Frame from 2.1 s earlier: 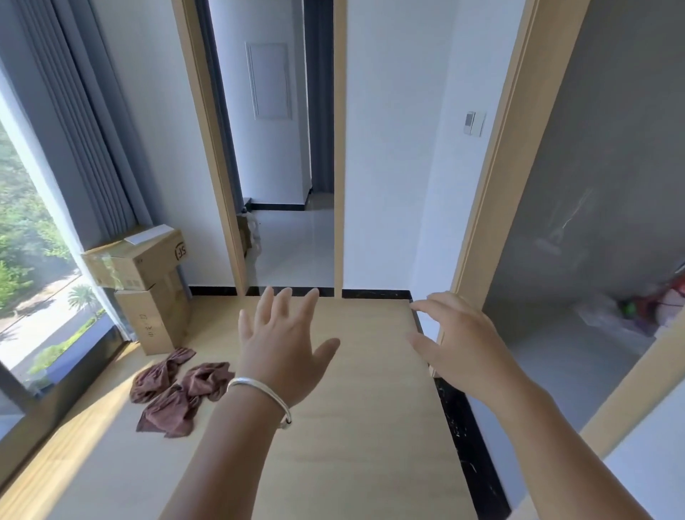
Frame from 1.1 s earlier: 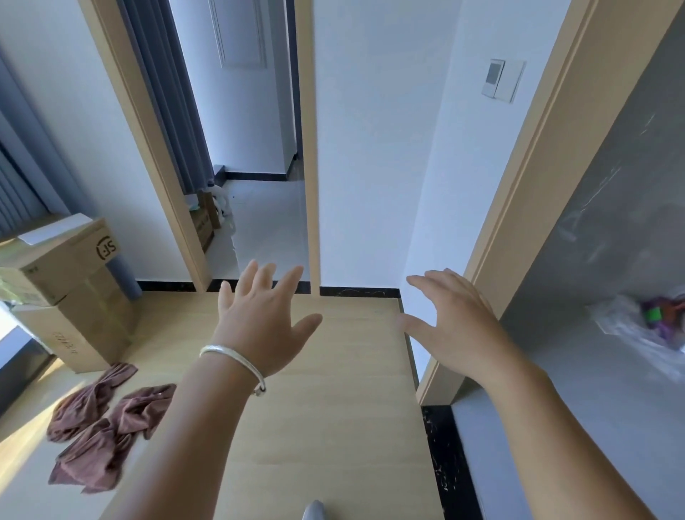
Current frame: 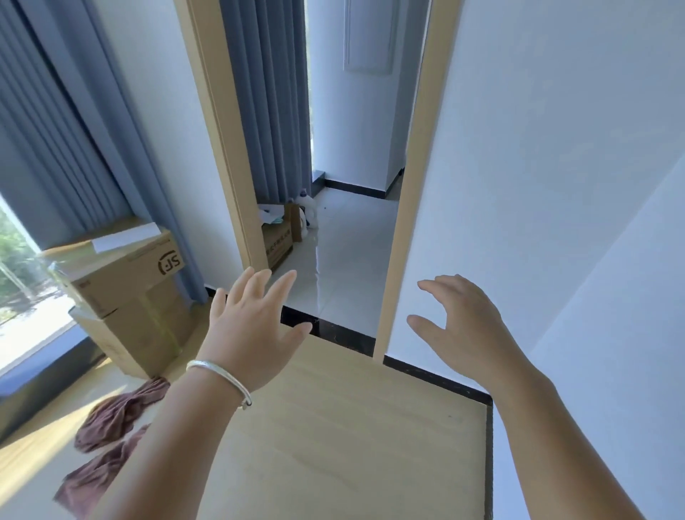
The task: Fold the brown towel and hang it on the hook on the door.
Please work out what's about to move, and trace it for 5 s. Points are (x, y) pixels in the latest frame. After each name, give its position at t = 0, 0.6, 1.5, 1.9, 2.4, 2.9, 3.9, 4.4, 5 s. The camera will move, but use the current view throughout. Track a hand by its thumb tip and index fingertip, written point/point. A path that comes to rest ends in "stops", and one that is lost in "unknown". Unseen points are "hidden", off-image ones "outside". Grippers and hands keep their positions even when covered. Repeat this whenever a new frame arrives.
brown towel: (116, 416) (116, 416) (116, 416) (116, 416) (116, 416) (116, 416) (114, 406) (69, 383) outside
left hand: (308, 311)/(290, 261) (202, 268)/(167, 234) (30, 325)/outside (70, 327)/(33, 334) (125, 368)/(106, 369) (146, 407)/(138, 399) (118, 409)/(118, 407) (45, 379)/(46, 383) outside
right hand: (412, 313)/(419, 279) (288, 248)/(283, 226) (103, 274)/(88, 266) (117, 283)/(99, 280) (147, 338)/(130, 337) (173, 376)/(160, 374) (164, 392)/(153, 388) (98, 402)/(78, 384) (19, 420)/(16, 428)

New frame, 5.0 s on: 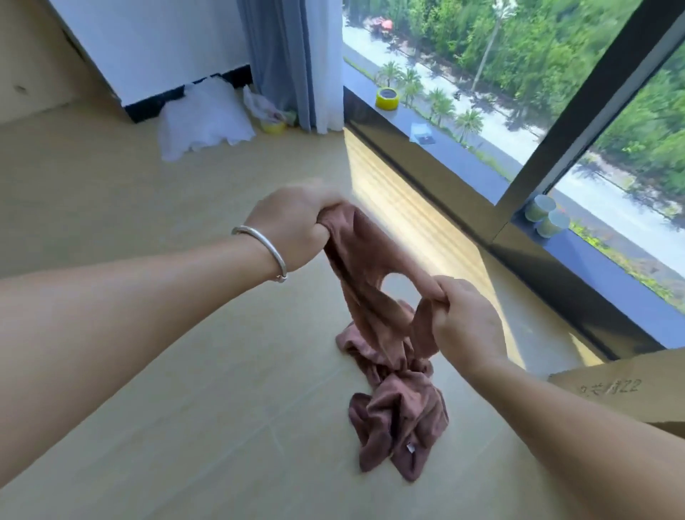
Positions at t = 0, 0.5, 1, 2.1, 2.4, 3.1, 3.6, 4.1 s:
brown towel: (372, 277) (92, 303) (85, 469) (180, 433) (178, 450) (27, 421) outside (89, 397)
left hand: (327, 218)/(350, 210) outside/(12, 255) outside (151, 513)/(161, 488) outside outside outside outside
right hand: (440, 302)/(422, 300) (161, 252)/(165, 264) (161, 430)/(156, 402) (248, 451)/(239, 447) (253, 470)/(247, 473) (93, 295)/(94, 304) outside (195, 384)/(188, 392)

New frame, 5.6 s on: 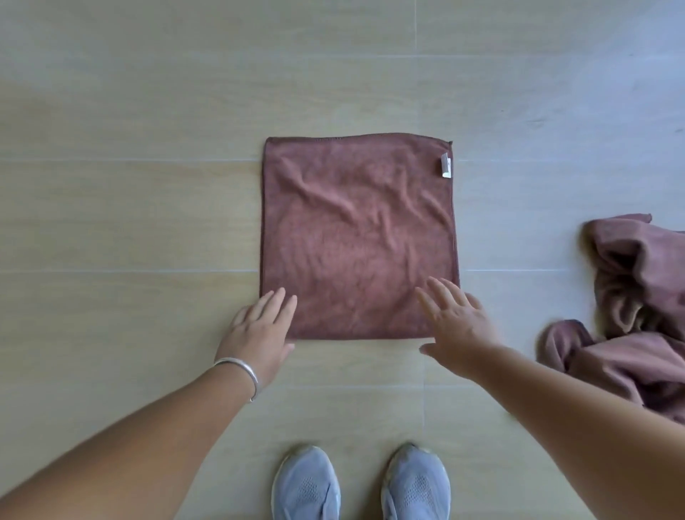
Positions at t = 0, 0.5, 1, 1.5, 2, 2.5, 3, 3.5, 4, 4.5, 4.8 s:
left hand: (293, 335)/(292, 290) (268, 319)/(285, 296) (137, 202)/(180, 208) unknown
right hand: (415, 341)/(417, 282) (444, 318)/(427, 290) (605, 184)/(567, 183) unknown

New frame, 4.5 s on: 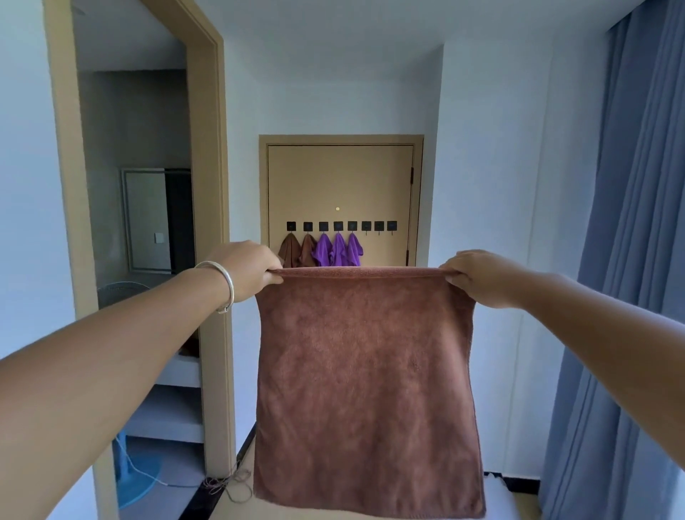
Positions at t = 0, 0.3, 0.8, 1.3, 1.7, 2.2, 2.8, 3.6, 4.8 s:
brown towel: (366, 388) (377, 336) (381, 302) (354, 284) (343, 274) (357, 265) (364, 261) (361, 250) (364, 254)
left hand: (282, 271)/(265, 286) (312, 254)/(299, 263) (335, 248)/(331, 256) (320, 241)/(317, 246) (317, 242)/(313, 246) (331, 237)/(327, 242) (342, 238)/(337, 241) (347, 239)/(349, 238) (359, 248)/(359, 247)
right hand: (448, 272)/(440, 281) (439, 255)/(429, 260) (430, 249)/(425, 255) (395, 241)/(393, 248) (380, 242)/(378, 248) (385, 237)/(382, 242) (388, 240)/(386, 245) (386, 237)/(380, 238) (368, 245)/(367, 243)

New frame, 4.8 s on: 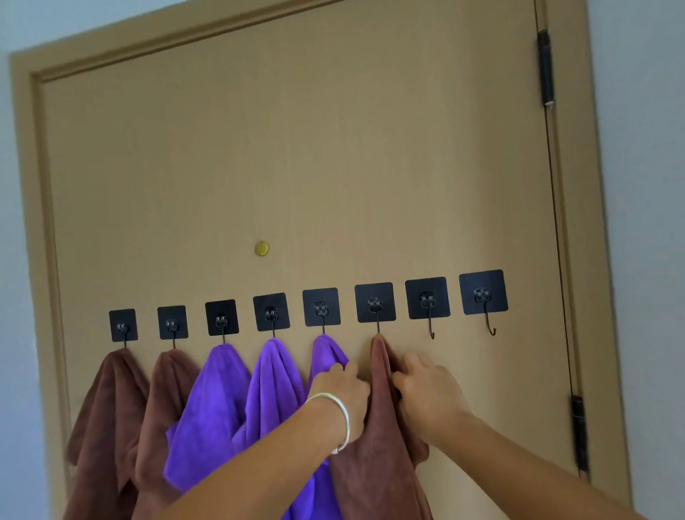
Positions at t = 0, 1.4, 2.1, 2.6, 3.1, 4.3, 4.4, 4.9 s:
brown towel: (380, 445) (356, 401) hidden hidden hidden hidden hidden hidden
left hand: (354, 408)/(359, 390) (550, 456)/(567, 372) unknown
right hand: (395, 386)/(387, 371) outside unknown

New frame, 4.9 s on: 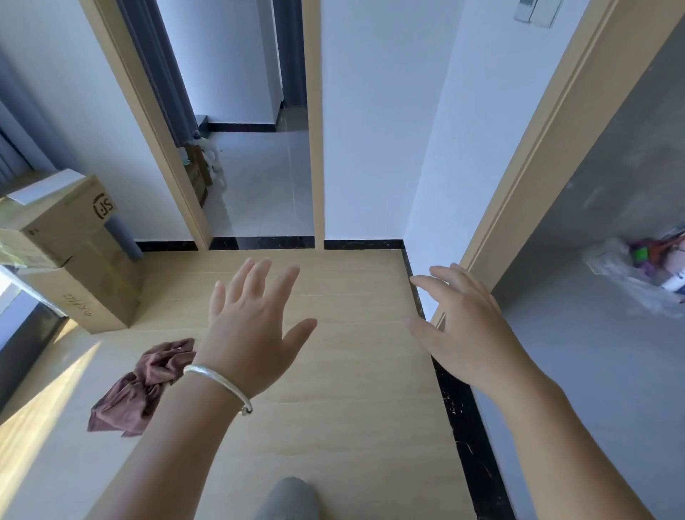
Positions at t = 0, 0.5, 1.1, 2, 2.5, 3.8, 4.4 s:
left hand: (315, 315)/(294, 257) (300, 178)/(287, 153) (278, 126)/(262, 108) (191, 99)/(166, 86) (90, 117)/(55, 110) (143, 282)/(126, 297) (189, 334)/(180, 342)
right hand: (407, 312)/(410, 273) (358, 174)/(360, 153) (317, 127)/(316, 113) (217, 92)/(206, 84) (112, 104)/(94, 98) (135, 262)/(111, 278) (179, 320)/(169, 335)

